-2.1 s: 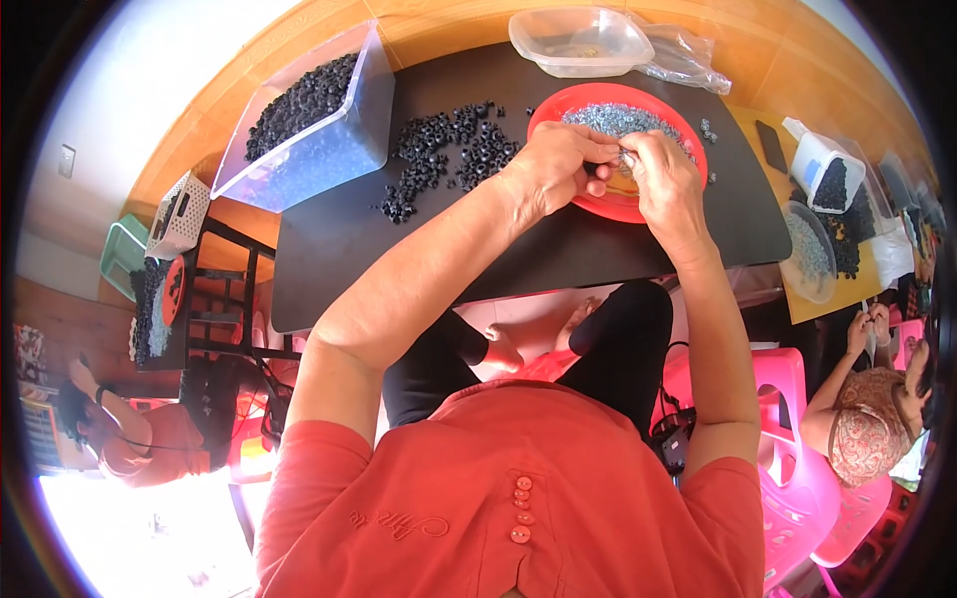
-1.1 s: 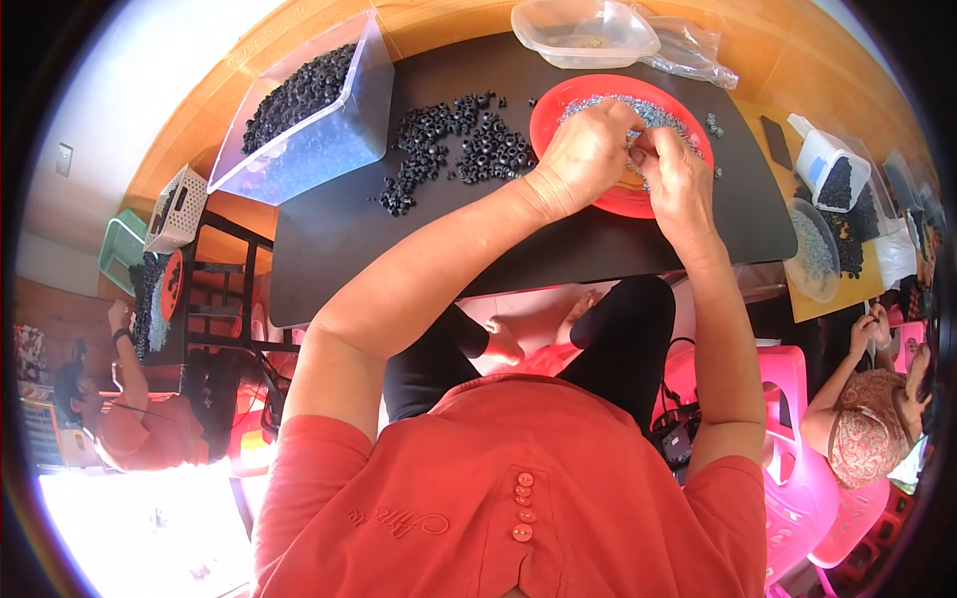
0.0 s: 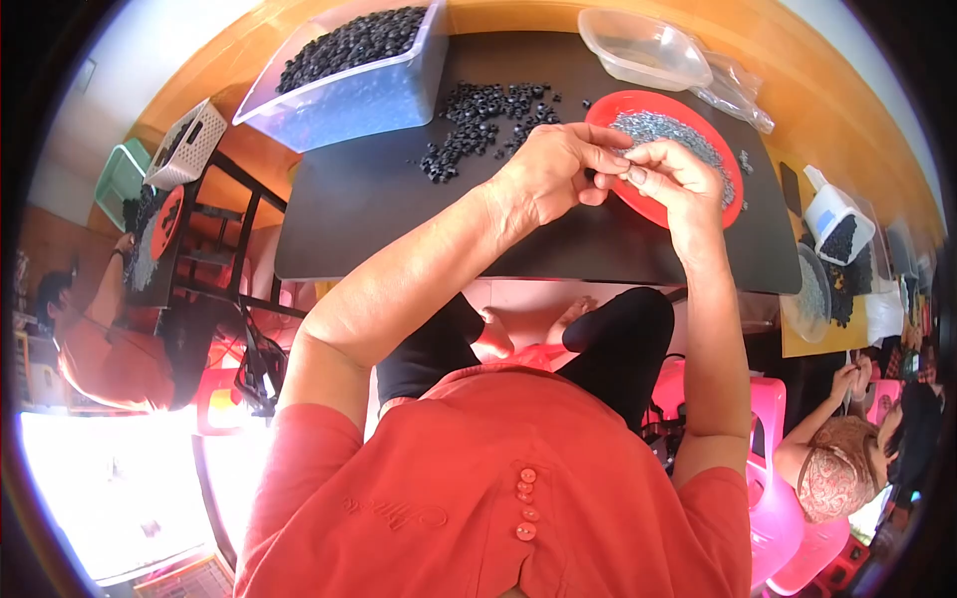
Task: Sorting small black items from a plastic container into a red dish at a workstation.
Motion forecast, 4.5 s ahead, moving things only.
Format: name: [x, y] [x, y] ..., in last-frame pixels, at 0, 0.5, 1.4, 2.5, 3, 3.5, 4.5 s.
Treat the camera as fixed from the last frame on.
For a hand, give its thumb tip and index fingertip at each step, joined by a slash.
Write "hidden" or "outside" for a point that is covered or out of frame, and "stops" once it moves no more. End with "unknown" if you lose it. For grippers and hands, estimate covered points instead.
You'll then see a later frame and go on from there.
small black plastic cap: hidden [565, 156] [546, 175] [512, 170] [511, 181] [513, 195] [514, 191]
left hand: [620, 160]/[626, 147] [547, 154]/[561, 142] [547, 185]/[546, 172] [495, 171]/[513, 175] [497, 183]/[504, 178] [510, 198]/[512, 182] [513, 193]/[519, 182]
right hand: [632, 168]/[630, 161] [571, 162]/[576, 154] [557, 161]/[560, 149] [532, 176]/[531, 170] [529, 185]/[534, 177] [529, 190]/[532, 183] [526, 187]/[528, 184]

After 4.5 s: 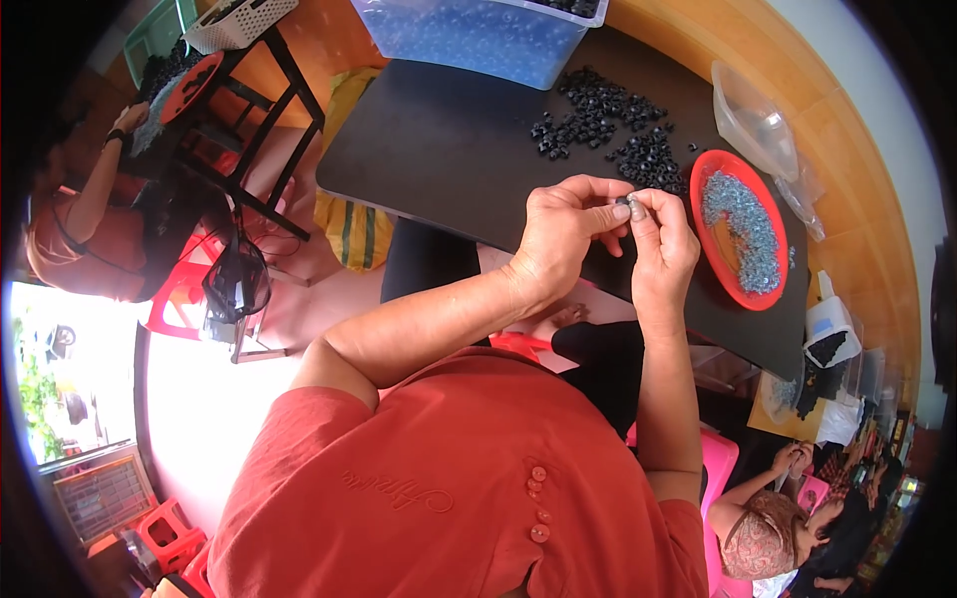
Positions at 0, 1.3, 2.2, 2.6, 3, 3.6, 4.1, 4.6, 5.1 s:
small black plastic cap: [622, 202] [622, 190] [610, 165] [593, 155] [589, 148] [600, 154] [607, 157] [596, 162] [597, 170]
left hand: [622, 203]/[627, 194] [610, 178]/[617, 182] [592, 156]/[607, 170] [583, 140]/[589, 153] [578, 138]/[583, 150] [584, 153]/[595, 160] [593, 154]/[600, 157] [584, 159]/[595, 162] [583, 164]/[593, 167]
right hand: [637, 204]/[639, 201] [635, 197]/[640, 193] [621, 171]/[627, 182] [601, 142]/[607, 154] [596, 142]/[598, 139] [613, 146]/[610, 150] [622, 150]/[622, 152] [606, 157]/[605, 157] [703, 131]/[709, 127]

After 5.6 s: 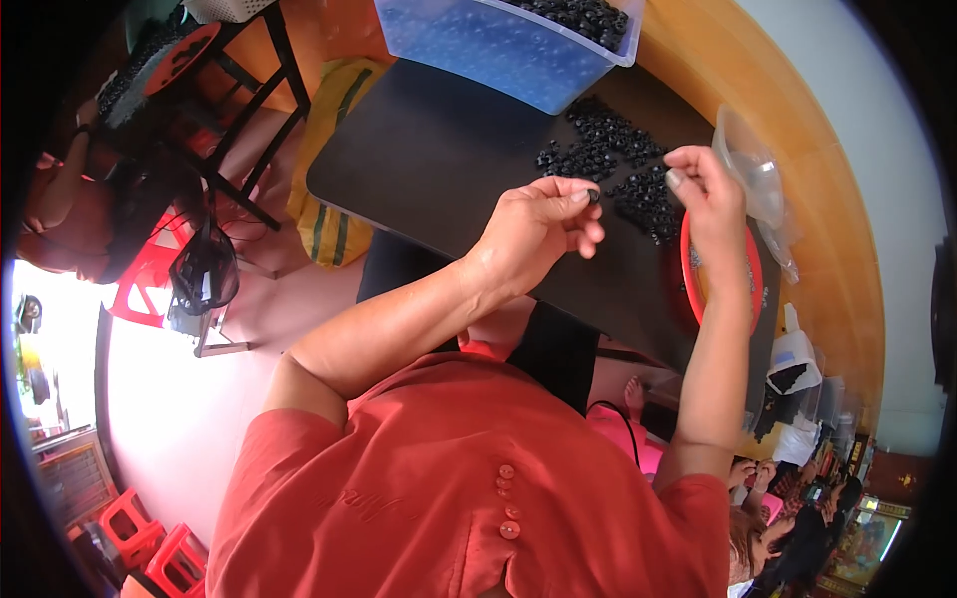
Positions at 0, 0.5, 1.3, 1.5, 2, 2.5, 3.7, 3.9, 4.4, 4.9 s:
small black plastic cap: [594, 194] [612, 157] [611, 180] [616, 193] [621, 202] [623, 208] [619, 205] [620, 207] hidden hidden
left hand: [585, 194]/[596, 196] [599, 153]/[608, 157] [600, 176]/[609, 176] [605, 189]/[610, 188] [612, 198]/[615, 196] [613, 205]/[616, 201] [602, 192]/[608, 198] [592, 185]/[605, 197] [582, 170]/[588, 168] [606, 141]/[607, 135]
right hand: [674, 179]/[674, 168] [582, 233]/[590, 226] [602, 232]/[601, 225] [646, 200]/[647, 195] [637, 203]/[637, 196] [638, 210]/[636, 198] [615, 213]/[628, 198] [616, 205]/[630, 193] [680, 72]/[690, 54] [734, 277]/[736, 266]

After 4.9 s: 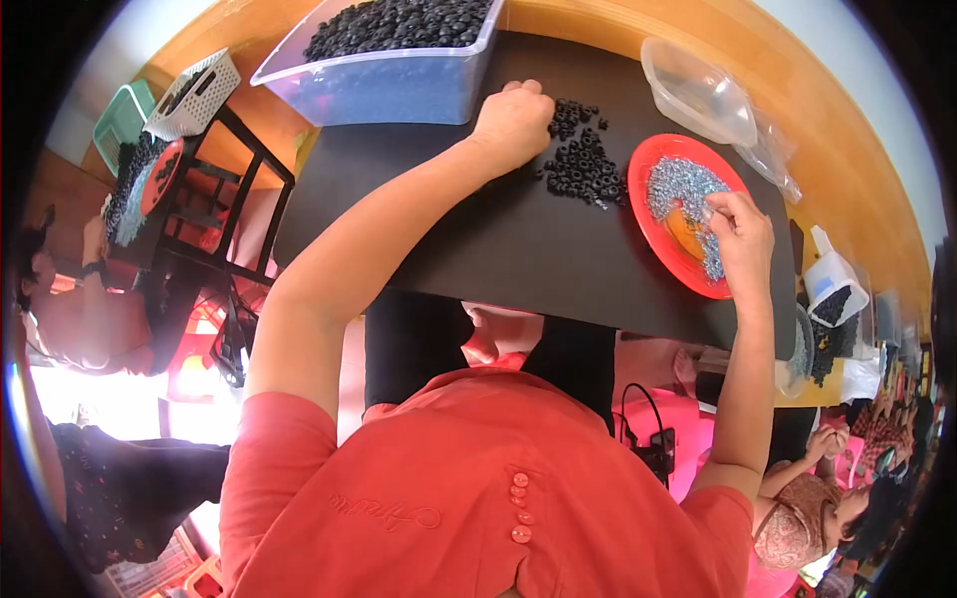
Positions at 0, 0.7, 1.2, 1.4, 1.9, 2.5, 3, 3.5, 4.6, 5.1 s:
left hand: [532, 126]/[533, 119] [623, 172]/[617, 167] [626, 192]/[626, 198] [607, 181]/[610, 193] [582, 176]/[586, 188] [569, 164]/[596, 168] [588, 183]/[595, 171] [586, 186]/[589, 172] [577, 179]/[574, 174] [587, 180]/[579, 176]
right hand: [714, 213]/[712, 200] [692, 208]/[691, 199] [699, 193]/[694, 177] [634, 183]/[631, 173] [604, 191]/[604, 180] [610, 180]/[608, 169] [619, 180]/[618, 169] [616, 184]/[615, 174] [597, 191]/[595, 178] [597, 192]/[594, 173]

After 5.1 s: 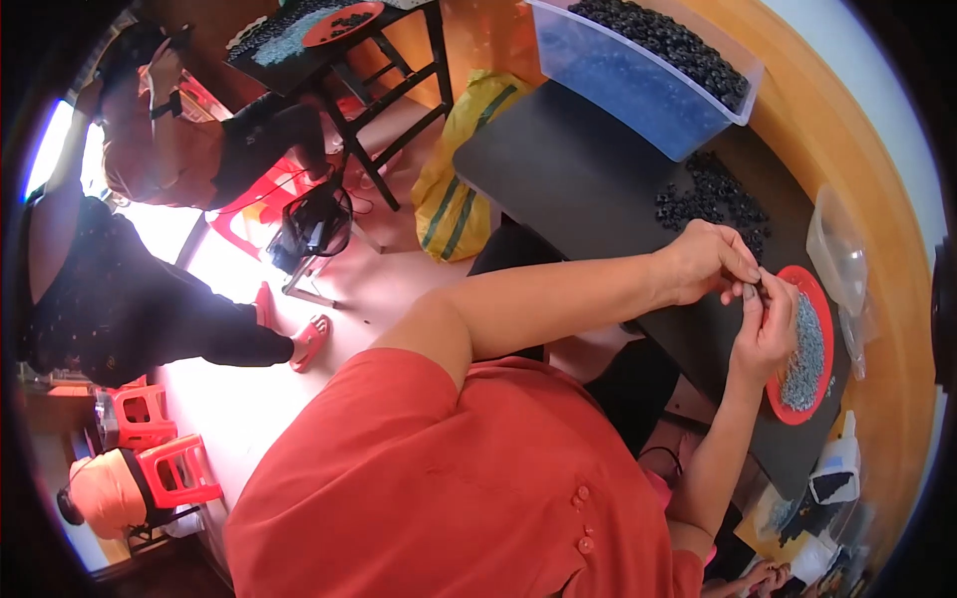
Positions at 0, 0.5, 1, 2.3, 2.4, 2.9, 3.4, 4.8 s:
small black plastic cap: [758, 283] [753, 275] [676, 244] [683, 176] [683, 175] [689, 184] [715, 228] [710, 224]
left hand: [752, 271]/[748, 265] [746, 263]/[743, 266] [674, 247]/[672, 241] [672, 166]/[685, 178] [672, 167]/[683, 175] [682, 177]/[685, 181] [710, 221]/[708, 215] [699, 216]/[701, 219]
right hand: [756, 286]/[763, 271] [753, 286]/[763, 274] [752, 224]/[751, 215] [669, 230]/[671, 219] [668, 232]/[670, 221] [663, 240]/[666, 232] [730, 226]/[732, 216] [719, 227]/[721, 220]

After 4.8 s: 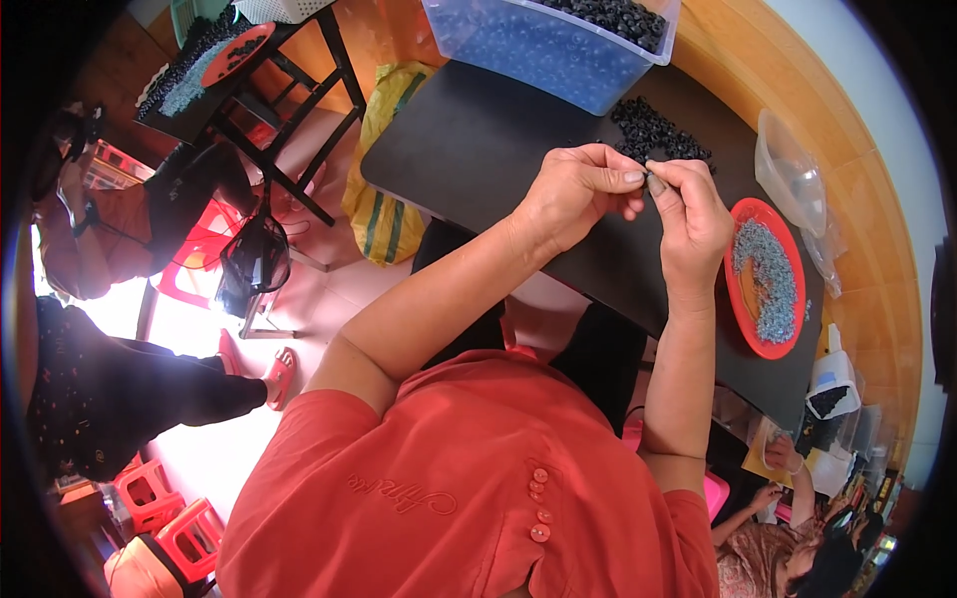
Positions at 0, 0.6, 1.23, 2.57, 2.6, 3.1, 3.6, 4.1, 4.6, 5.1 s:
small black plastic cap: [646, 175] [641, 173] [640, 173] [639, 173] [638, 173] [646, 185] [657, 195] outside hidden hidden
left hand: [633, 169]/[635, 172] [628, 168]/[626, 173] [627, 166]/[626, 170] [631, 175]/[631, 178] [631, 175]/[631, 177] [628, 165]/[638, 182] [646, 186]/[645, 194] outside [667, 122]/[666, 109] [686, 150]/[684, 131]
right hand: [657, 177]/[657, 169] [651, 182]/[651, 173] [632, 184]/[645, 165] [632, 181]/[645, 176] [633, 181]/[645, 176] [638, 186]/[654, 182] [648, 186]/[657, 188] [694, 184]/[710, 174] [748, 252]/[753, 251] [746, 259]/[753, 259]

